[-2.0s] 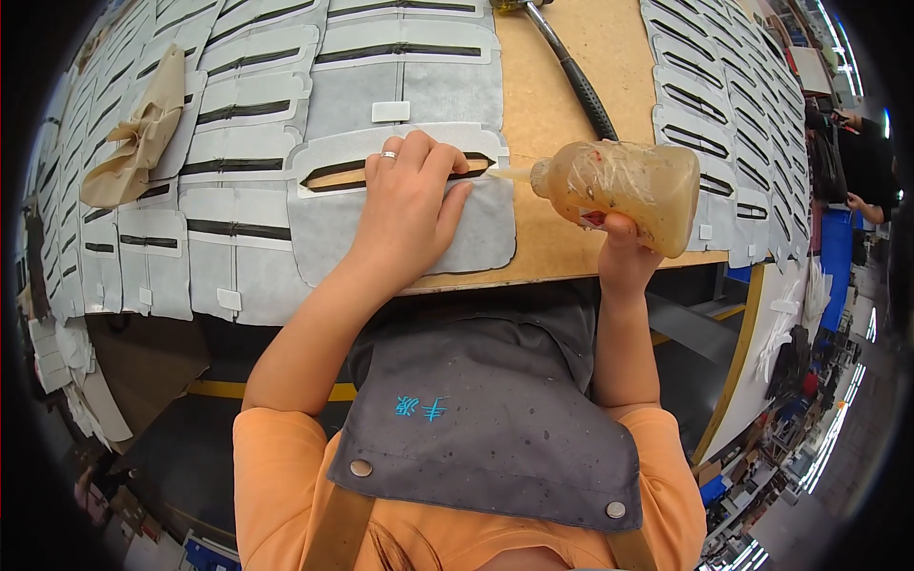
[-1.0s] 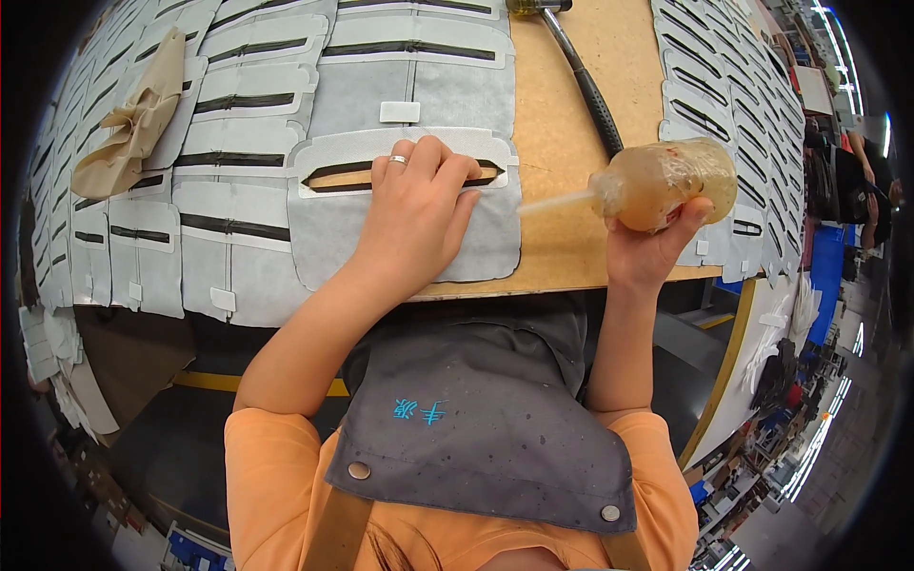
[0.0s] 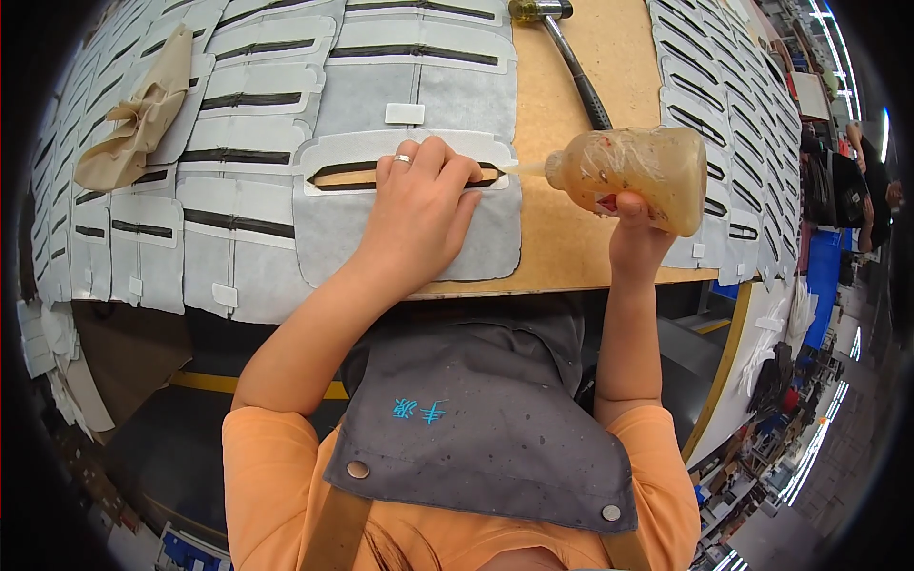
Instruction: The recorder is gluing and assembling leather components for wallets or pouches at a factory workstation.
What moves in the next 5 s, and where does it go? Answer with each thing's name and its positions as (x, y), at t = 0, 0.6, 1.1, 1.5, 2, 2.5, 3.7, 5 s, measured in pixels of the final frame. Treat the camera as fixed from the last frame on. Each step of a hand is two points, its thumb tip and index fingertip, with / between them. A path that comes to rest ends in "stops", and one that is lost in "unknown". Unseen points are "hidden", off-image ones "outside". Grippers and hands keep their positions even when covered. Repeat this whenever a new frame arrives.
translucent glue squeeze bottle: (630, 176) (626, 225) (615, 214) stops
grey slotted leather panel: (410, 213) (471, 191) (620, 44) outside outside outside outside hidden
grey slotted leather panel: hidden hidden outside outside outside outside (396, 164) (439, 253)
grey slotted leather panel: hidden hidden outside outside outside outside (375, 84) (375, 84)
left hand: (467, 197)/(471, 180) (469, 179)/(467, 175) (398, 146)/(400, 125) (387, 183)/(390, 158) (418, 192)/(425, 163) (377, 195)/(392, 188) (419, 191)/(429, 164) (476, 255)/(505, 229)
right hand: (615, 197)/(640, 153) (608, 211)/(648, 164) (663, 70)/(665, 35) outside outside outside (489, 105)/(491, 66) (528, 262)/(530, 234)

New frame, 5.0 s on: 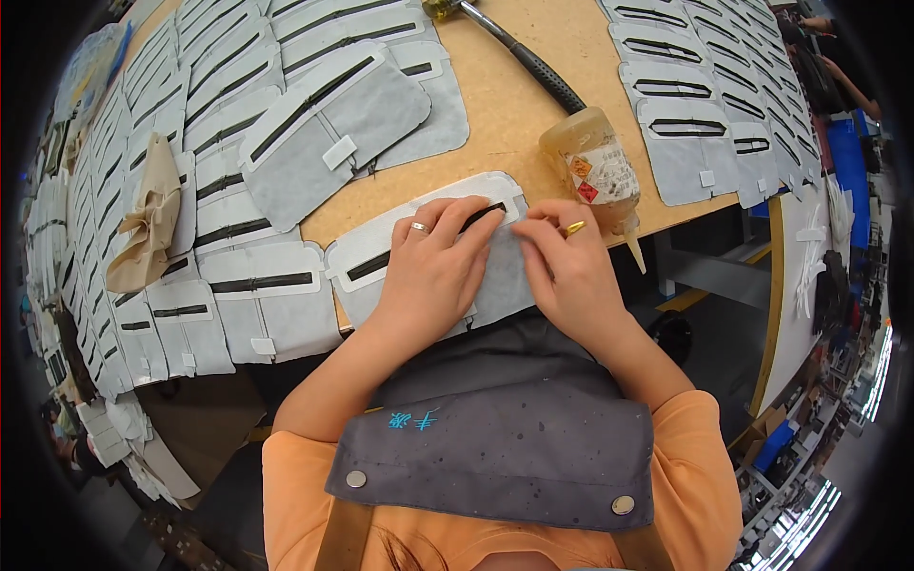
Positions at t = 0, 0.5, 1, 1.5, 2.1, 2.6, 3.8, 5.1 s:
grey slotted leather panel: (436, 261) (439, 255) (442, 261) (442, 263) (443, 261) (436, 261) (409, 258) (420, 265)
left hand: (478, 252)/(497, 219) (478, 251)/(506, 210) (350, 261)/(342, 216) (358, 253)/(355, 241) (353, 246)/(348, 235) (350, 240)/(345, 228) (450, 259)/(446, 213) (414, 260)/(436, 238)
right hand: (529, 244)/(520, 217) (528, 258)/(518, 234) (462, 281)/(438, 251) (416, 290)/(379, 266) (416, 294)/(371, 269) (416, 287)/(368, 266) (477, 195)/(460, 160) (508, 231)/(481, 209)

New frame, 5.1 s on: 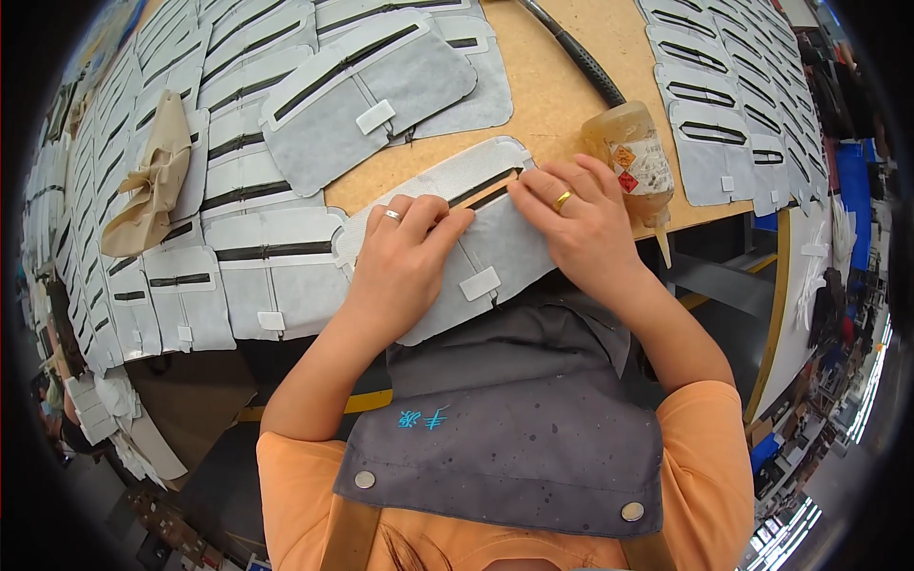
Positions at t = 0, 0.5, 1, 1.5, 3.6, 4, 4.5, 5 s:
black-handled mallet: (568, 43) (568, 43) (568, 43) (568, 43) (527, 226) (599, 29) (586, 43) (586, 43)
grey slotted leather panel: (450, 243) (454, 233) (457, 236) (463, 232) (478, 226) (488, 218) (423, 159) (423, 172)
left hand: (440, 238)/(466, 216) (429, 231)/(443, 211) (425, 238)/(451, 213) (430, 237)/(455, 206) (448, 249)/(453, 227) (447, 197)/(437, 175) (495, 237)/(498, 211) (484, 209)/(498, 187)
right hand: (539, 216)/(514, 191) (483, 218)/(468, 197) (491, 230)/(467, 211) (529, 203)/(510, 179) (582, 273)/(549, 215) (632, 66)/(613, 37) (549, 183)/(538, 163) (537, 194)/(526, 174)

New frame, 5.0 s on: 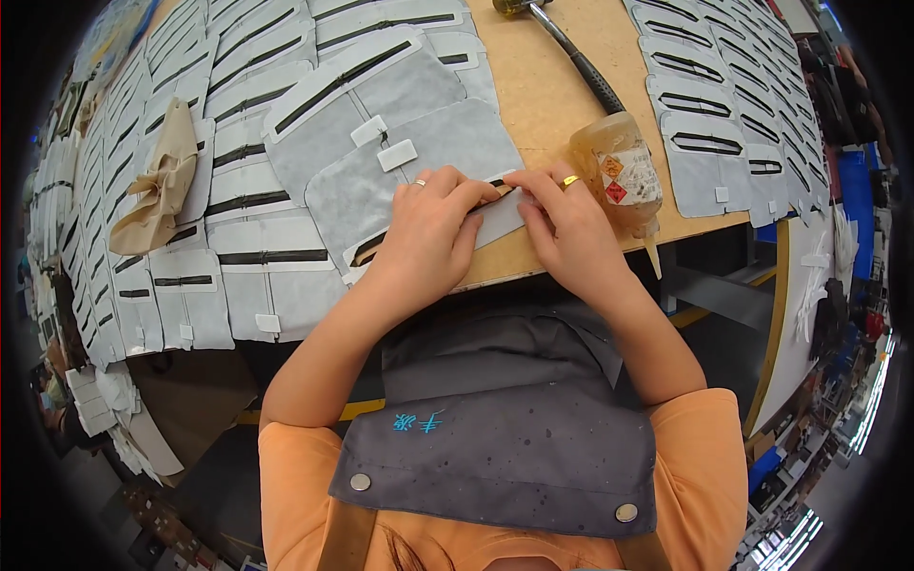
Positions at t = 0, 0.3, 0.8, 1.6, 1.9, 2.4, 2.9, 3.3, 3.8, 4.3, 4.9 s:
black-handled mallet: (571, 53) (571, 53) (571, 53) (571, 53) (571, 53) (571, 53) (571, 53) (571, 53) (571, 53) (574, 47) (530, 255)
grey slotted leather panel: (414, 186) (415, 188) (417, 182) (419, 189) (420, 192) (419, 191) (423, 190) (427, 187) (433, 188) (434, 183) (443, 185)
left hand: (473, 221)/(486, 200) (467, 228)/(494, 210) (440, 245)/(458, 226) (407, 255)/(424, 233) (409, 259)/(431, 238) (409, 267)/(433, 245) (412, 264)/(440, 236) (405, 272)/(417, 243) (382, 288)/(385, 270) (433, 276)/(445, 257) (444, 284)/(453, 261)
right hand: (525, 207)/(514, 187) (529, 212)/(521, 196) (505, 238)/(483, 214) (461, 239)/(448, 228) (465, 244)/(447, 233) (469, 242)/(457, 223) (498, 241)/(482, 213) (457, 256)/(437, 237) (451, 279)/(420, 262) (572, 71)/(578, 42) (583, 286)/(528, 239)

